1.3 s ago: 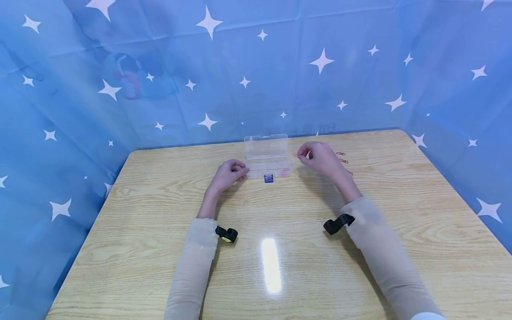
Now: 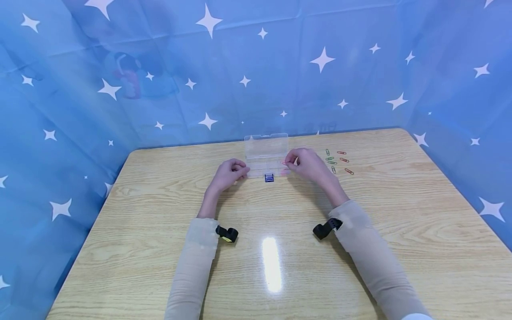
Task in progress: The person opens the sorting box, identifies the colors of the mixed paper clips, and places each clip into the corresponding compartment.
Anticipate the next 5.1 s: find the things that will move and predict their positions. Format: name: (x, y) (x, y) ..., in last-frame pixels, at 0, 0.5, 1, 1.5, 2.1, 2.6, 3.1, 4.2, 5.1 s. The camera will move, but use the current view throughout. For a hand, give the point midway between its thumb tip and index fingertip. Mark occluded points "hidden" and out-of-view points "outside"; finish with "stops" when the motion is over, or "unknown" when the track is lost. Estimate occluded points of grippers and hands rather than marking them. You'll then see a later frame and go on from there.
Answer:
right hand: (292, 165) (293, 163) (298, 162) (307, 161) (319, 160) (329, 158) (335, 161) (341, 170) (340, 165)

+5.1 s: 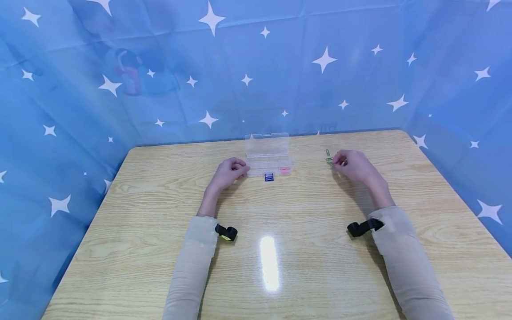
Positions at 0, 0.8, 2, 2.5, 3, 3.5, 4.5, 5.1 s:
green paper clip: (330, 164) (323, 158) (296, 154) (284, 154) (278, 159) (275, 163) (273, 169) (273, 169)
right hand: (340, 165) (334, 159) (307, 155) (295, 156) (288, 161) (284, 164) (292, 161) (305, 159)

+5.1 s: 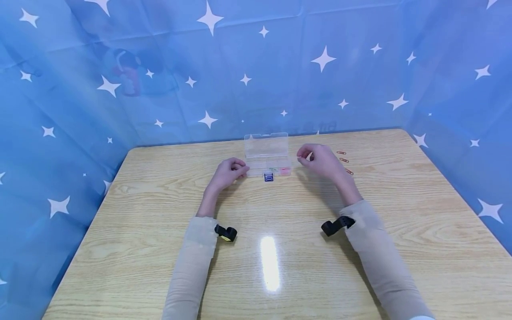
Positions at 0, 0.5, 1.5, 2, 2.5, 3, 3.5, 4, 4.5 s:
green paper clip: (331, 162) (331, 162) (331, 162) (331, 162) (329, 162) (329, 162) (326, 159) (317, 158) (305, 156)
right hand: (305, 158) (316, 156) (335, 157) (338, 161) (340, 163) (339, 163) (336, 160) (327, 159) (315, 157)

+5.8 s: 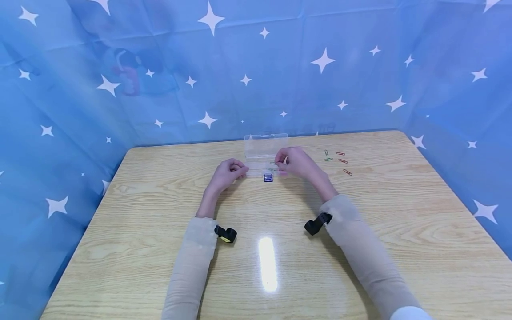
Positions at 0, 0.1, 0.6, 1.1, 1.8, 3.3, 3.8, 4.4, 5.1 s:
green paper clip: (328, 159) (328, 159) (328, 159) (328, 159) hidden (328, 159) (329, 159) (326, 156) (314, 154)
right hand: (283, 164) (282, 165) (282, 164) (289, 160) (309, 156) (337, 159) (338, 160) (336, 157) (324, 155)

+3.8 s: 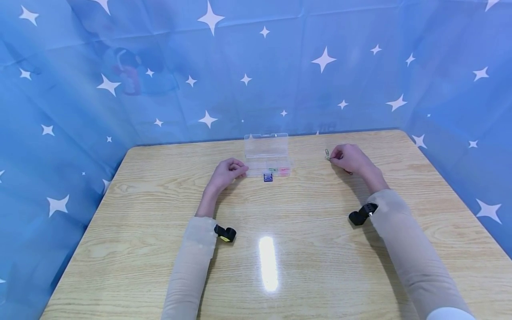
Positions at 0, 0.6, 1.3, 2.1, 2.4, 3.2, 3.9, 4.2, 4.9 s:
green paper clip: (329, 158) (326, 156) (315, 153) (295, 155) (286, 157) (272, 164) (272, 171) stops
right hand: (338, 160) (336, 157) (324, 155) (306, 157) (296, 159) (282, 164) (284, 162) (291, 159) (308, 154)

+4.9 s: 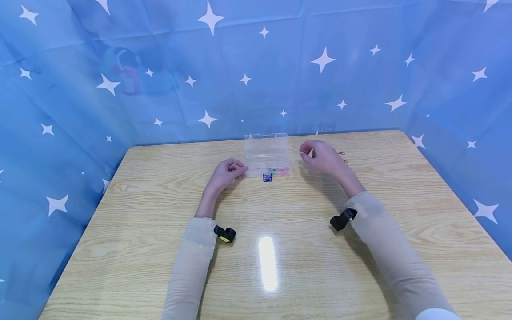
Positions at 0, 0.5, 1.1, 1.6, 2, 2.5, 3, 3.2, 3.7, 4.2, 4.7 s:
green paper clip: (326, 152) (326, 152) (326, 152) (326, 152) (324, 152) (323, 153) (323, 151) (322, 150) (316, 150) (307, 149) (293, 154)
right hand: (308, 154) (323, 151) (333, 150) (334, 151) (335, 152) (335, 153) (335, 151) (333, 151) (328, 150) (318, 150) (304, 154)

